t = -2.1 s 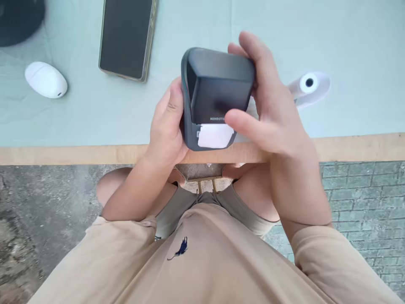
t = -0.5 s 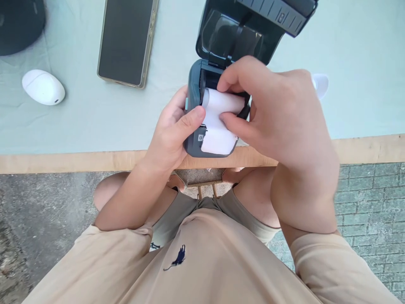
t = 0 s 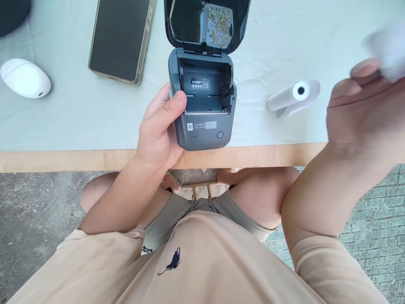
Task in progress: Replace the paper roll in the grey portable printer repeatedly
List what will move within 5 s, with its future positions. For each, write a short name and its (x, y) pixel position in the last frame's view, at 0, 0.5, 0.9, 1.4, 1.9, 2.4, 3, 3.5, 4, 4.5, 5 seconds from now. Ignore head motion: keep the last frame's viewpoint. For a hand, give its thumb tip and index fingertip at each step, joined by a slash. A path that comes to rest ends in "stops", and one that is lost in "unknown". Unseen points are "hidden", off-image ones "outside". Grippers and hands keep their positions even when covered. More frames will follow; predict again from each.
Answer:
grey portable printer: (202, 97) (206, 98) (207, 99) (205, 98) (205, 99) (202, 108) (207, 107) (206, 105) (208, 101) (215, 105) (212, 109)
thin paper roll with wide black core: (271, 91) (326, 77) stops
thick paper roll with narrow core: (291, 95) (291, 95) (278, 96) (334, 55) (263, 56) (218, 85) (207, 91) (207, 105) (215, 114) (217, 147) (212, 142)
left hand: (181, 88)/(199, 84) (189, 88)/(203, 85) (189, 88)/(201, 83) (190, 89)/(201, 83) (191, 94)/(199, 83) (199, 98)/(206, 88) (198, 93)/(206, 89) (191, 92)/(206, 87) (212, 130)/(206, 84) (209, 127)/(202, 69) (199, 96)/(211, 89)

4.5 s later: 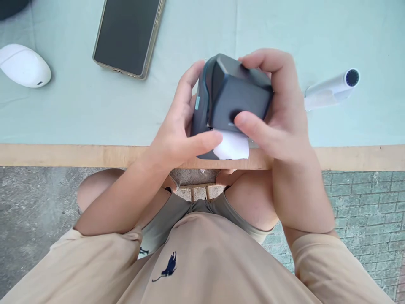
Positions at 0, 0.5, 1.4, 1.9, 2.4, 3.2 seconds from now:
grey portable printer: (229, 103) (225, 107) (222, 101) (219, 106) (221, 110) (225, 108)
thick paper roll with narrow core: (232, 146) (226, 143) (223, 129) (230, 115) (240, 112) (302, 90)
left hand: (222, 126)/(216, 66) (215, 92)/(224, 87) (197, 75)/(221, 78) (212, 88)/(229, 85) (213, 90)/(231, 95) (207, 89)/(227, 82)
right hand: (240, 117)/(240, 68) (224, 121)/(232, 75) (245, 114)/(271, 83) (236, 110)/(233, 94) (237, 127)/(247, 97) (281, 105)/(287, 74)

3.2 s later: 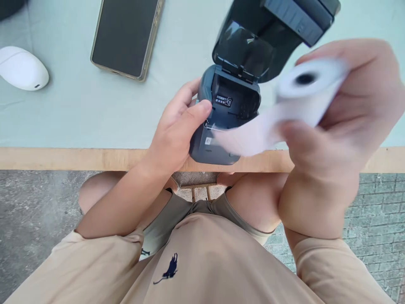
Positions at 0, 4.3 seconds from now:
left hand: (207, 93)/(228, 84) (200, 77)/(214, 97)

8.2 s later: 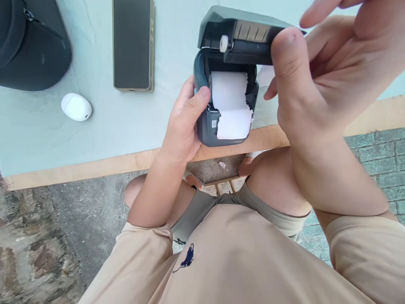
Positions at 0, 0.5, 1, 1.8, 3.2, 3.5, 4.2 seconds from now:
grey portable printer: (227, 91) (227, 99) (225, 96) (226, 94) (225, 93) (227, 96) (228, 104)
thin paper roll with wide black core: (229, 89) (239, 101) (377, 17) hidden (367, 25) stops
thick paper roll with narrow core: (266, 74) (266, 74) (266, 74) (266, 74) (296, 41) (283, 51) (249, 77)
left hand: (210, 81)/(215, 75) (221, 91)/(233, 82) (202, 72)/(205, 66) (205, 73)/(208, 65) (203, 78)/(207, 63) (206, 76)/(208, 64) (211, 78)/(214, 68)
right hand: (293, 25)/(295, 26) (238, 107)/(231, 85) outside (254, 81)/(290, 10) (269, 73)/(294, 3) unknown

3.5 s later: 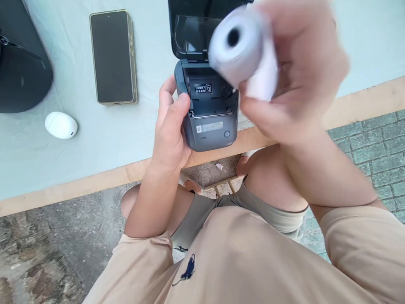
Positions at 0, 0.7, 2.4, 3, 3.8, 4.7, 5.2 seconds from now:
grey portable printer: (208, 103) (209, 111) (207, 100) (206, 105) (208, 105) (211, 102) (217, 111)
thick paper roll with narrow core: (249, 60) (220, 88) (213, 110) (217, 142) (218, 138) (214, 97) (219, 111)
left hand: (182, 88)/(185, 75) (187, 89)/(191, 78) (216, 129)/(190, 70) (195, 101)/(189, 83) (166, 87)/(200, 81) (187, 92)/(205, 80) (196, 99)/(216, 90)

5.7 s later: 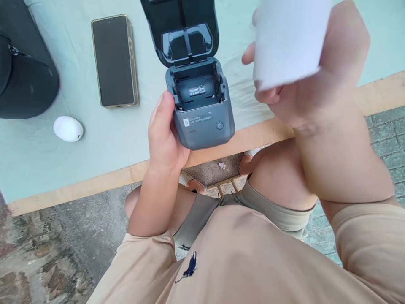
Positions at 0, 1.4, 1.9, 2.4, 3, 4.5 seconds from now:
grey portable printer: (201, 101) (198, 101) (199, 104) (202, 106) (202, 111) (210, 105)
thin paper roll with wide black core: (318, 29) (318, 29) (276, 40) (220, 56) (196, 94) (216, 138)
thick paper roll with narrow core: (291, 41) (258, 73) stops
left hand: (154, 88)/(192, 84) (150, 88)/(188, 82) (168, 89)/(189, 77) (176, 92)/(190, 77) (186, 101)/(189, 79) (208, 120)/(195, 85)
right hand: (269, 48)/(250, 33) (304, 50)/outside unknown

